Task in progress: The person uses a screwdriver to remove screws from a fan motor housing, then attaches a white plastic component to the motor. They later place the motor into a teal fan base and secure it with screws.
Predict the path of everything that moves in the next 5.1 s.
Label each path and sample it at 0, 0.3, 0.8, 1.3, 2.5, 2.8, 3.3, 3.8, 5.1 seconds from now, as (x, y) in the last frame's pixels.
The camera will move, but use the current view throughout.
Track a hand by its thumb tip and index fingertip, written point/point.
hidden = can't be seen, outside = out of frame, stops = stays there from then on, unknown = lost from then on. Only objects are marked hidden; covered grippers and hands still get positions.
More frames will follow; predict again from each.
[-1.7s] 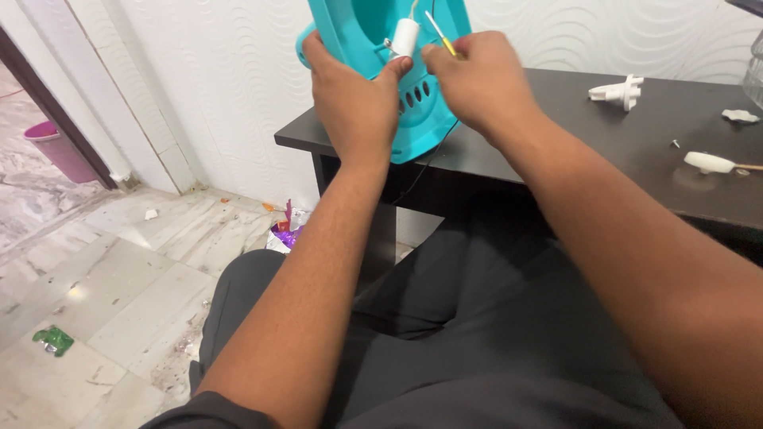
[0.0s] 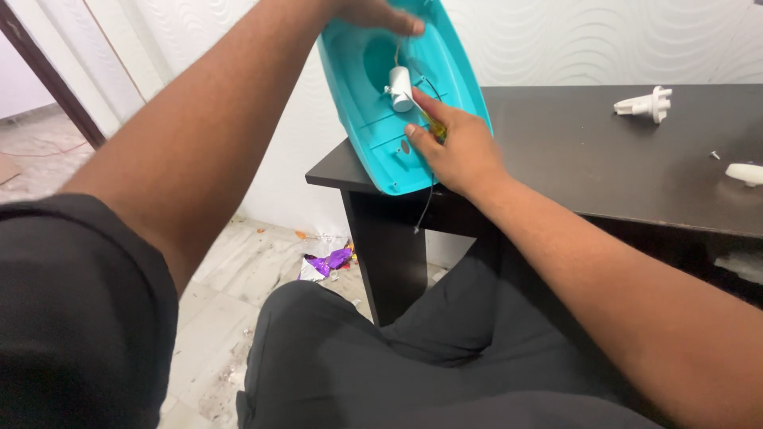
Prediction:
teal plastic fan base: (403, 86) (406, 88) (409, 93) (431, 104) (447, 99) (451, 100) (448, 98) (452, 99) (467, 101)
yellow-handled screwdriver: (430, 122) (431, 119) (444, 99) (551, 197) (514, 146) (506, 129) (504, 129) (511, 127) (531, 130)
left hand: (403, 43)/outside (408, 69)/(383, 23) (398, 66)/(384, 25) (398, 77)/(388, 42) (392, 113)/(359, 101) (397, 118)/(362, 102) (396, 117)/(361, 102) (399, 119)/(363, 100) (454, 123)/(383, 103)
right hand: (409, 128)/(415, 85) (406, 116)/(415, 83) (455, 106)/(435, 86) (512, 85)/(533, 64) (499, 154)/(512, 137) (493, 139)/(498, 116) (494, 138)/(499, 117) (493, 123)/(512, 113) (531, 132)/(560, 109)

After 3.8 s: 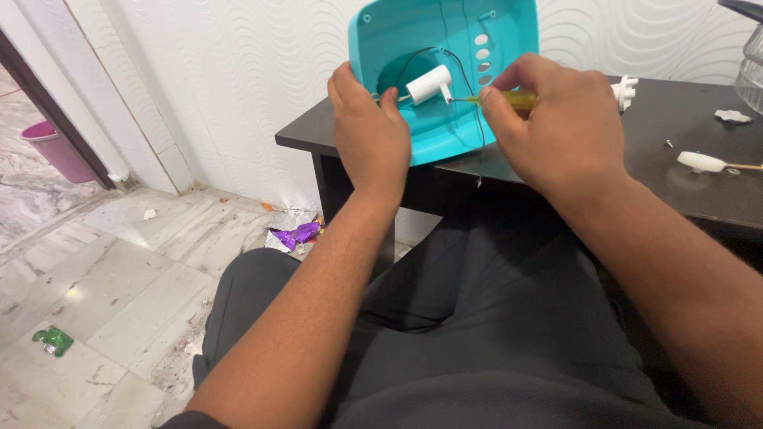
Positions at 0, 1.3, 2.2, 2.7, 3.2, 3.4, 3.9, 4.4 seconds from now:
teal plastic fan base: (444, 72) (459, 74) (456, 78) (457, 73) (460, 72) (458, 73) (454, 73) (451, 65)
yellow-handled screwdriver: (501, 101) (520, 105) (519, 105) (518, 106) (526, 94) (524, 93) (522, 94) (521, 82)
left hand: (389, 89)/(353, 66) (445, 96)/(375, 70) (423, 112)/(374, 78) (410, 106)/(373, 84) (406, 110)/(374, 80) (407, 108)/(375, 79) (399, 112)/(377, 76) (402, 115)/(376, 76)
right hand: (485, 95)/(502, 88) (521, 106)/(547, 86) (524, 107)/(547, 97) (520, 114)/(542, 92) (524, 99)/(545, 64) (526, 90)/(539, 93) (525, 98)/(538, 78) (509, 88)/(528, 66)

